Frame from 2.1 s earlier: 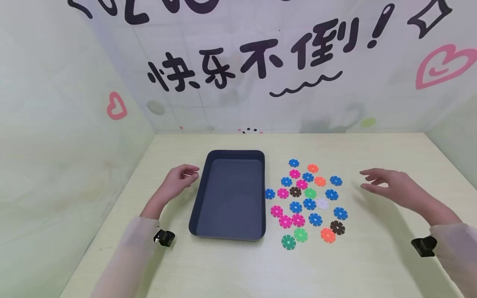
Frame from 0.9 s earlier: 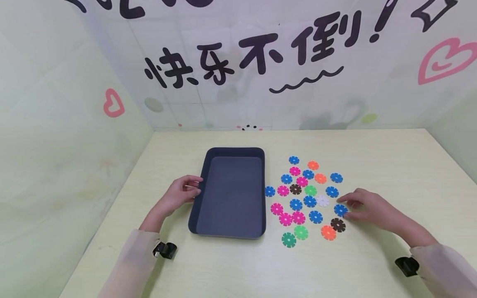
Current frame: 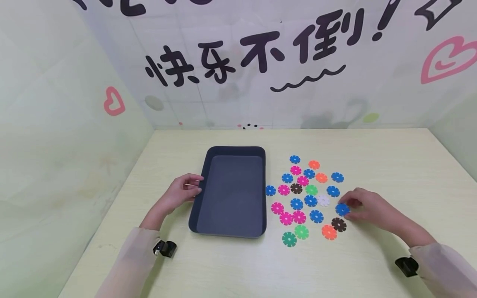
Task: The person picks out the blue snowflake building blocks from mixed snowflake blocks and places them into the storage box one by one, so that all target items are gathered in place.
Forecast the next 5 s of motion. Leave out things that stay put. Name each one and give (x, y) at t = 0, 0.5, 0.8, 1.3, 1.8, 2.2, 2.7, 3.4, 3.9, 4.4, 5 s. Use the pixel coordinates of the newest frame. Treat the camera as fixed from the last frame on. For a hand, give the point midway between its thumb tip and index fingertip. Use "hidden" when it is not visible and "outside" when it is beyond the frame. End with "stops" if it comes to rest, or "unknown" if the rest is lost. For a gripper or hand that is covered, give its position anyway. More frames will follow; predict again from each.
blue snowflake block: (343, 209) (342, 210) (342, 209) (341, 209) (334, 203) (314, 194) (282, 185) (240, 187) (223, 191) (211, 197) (208, 205)
right hand: (345, 212) (344, 213) (344, 212) (345, 209) (337, 202) (318, 194) (283, 185) (238, 186) (221, 188) (210, 194) (207, 201)

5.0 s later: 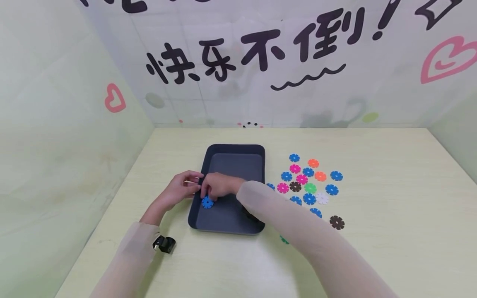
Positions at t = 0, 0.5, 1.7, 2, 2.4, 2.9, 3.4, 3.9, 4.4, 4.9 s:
right hand: (207, 198) (207, 197) (258, 173) (270, 178) (271, 188) (268, 190) (269, 190) (269, 190) (269, 190) (270, 185)

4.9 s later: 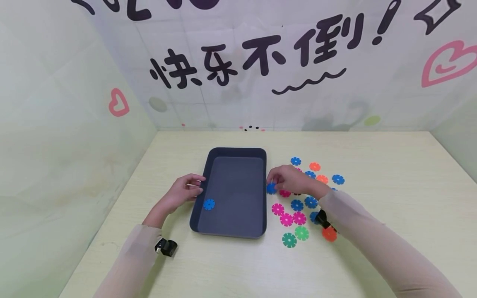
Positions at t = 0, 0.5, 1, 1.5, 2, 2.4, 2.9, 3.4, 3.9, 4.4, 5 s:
blue snowflake block: (271, 188) (269, 179) (249, 174) (229, 171) (216, 176) (215, 184) (212, 190) stops
right hand: (271, 188) (269, 179) (246, 173) (227, 168) (214, 172) (213, 179) (212, 187) (210, 187) (211, 182) (224, 170) (257, 161)

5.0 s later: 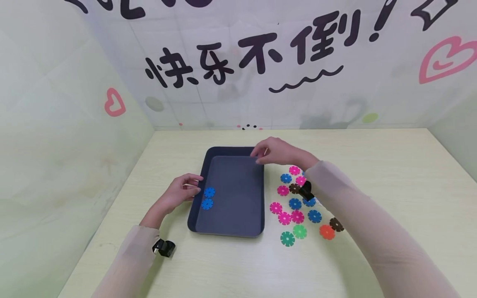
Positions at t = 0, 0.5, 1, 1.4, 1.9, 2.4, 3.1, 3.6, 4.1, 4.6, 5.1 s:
blue snowflake block: (286, 178) (286, 178) (286, 178) (285, 178) (285, 178) (286, 177) (284, 178) (280, 177) (272, 174) (251, 177) (226, 172)
right hand: (255, 160) (279, 170) (287, 177) (287, 179) (287, 180) (287, 179) (285, 179) (283, 176) (273, 173) (251, 175) (225, 170)

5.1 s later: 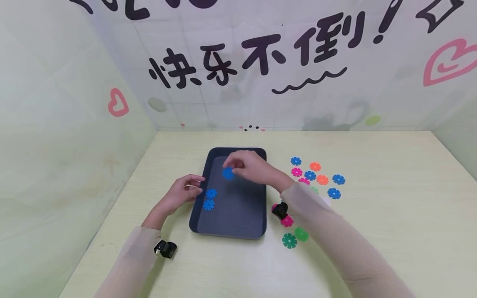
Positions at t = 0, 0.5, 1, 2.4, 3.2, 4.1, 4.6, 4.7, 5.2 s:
blue snowflake block: (228, 173) (214, 165) (214, 168) (213, 181) stops
right hand: (228, 171) (215, 161) (216, 164) (215, 177) (221, 160) (269, 173) (293, 193) (296, 196) (300, 205)

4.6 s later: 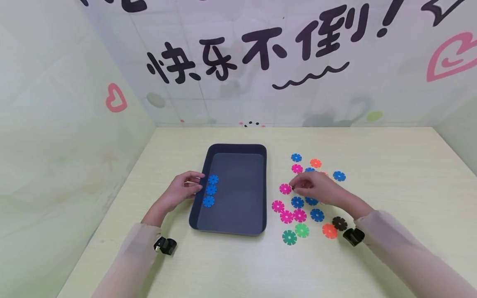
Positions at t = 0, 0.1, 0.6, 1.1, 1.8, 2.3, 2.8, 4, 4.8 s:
blue snowflake block: (297, 202) (297, 202) (297, 202) (297, 202) (298, 202) (298, 203) (296, 210) (295, 203) (255, 177)
right hand: (294, 190) (296, 193) (301, 203) (300, 204) (301, 204) (302, 204) (301, 204) (296, 203) (256, 174)

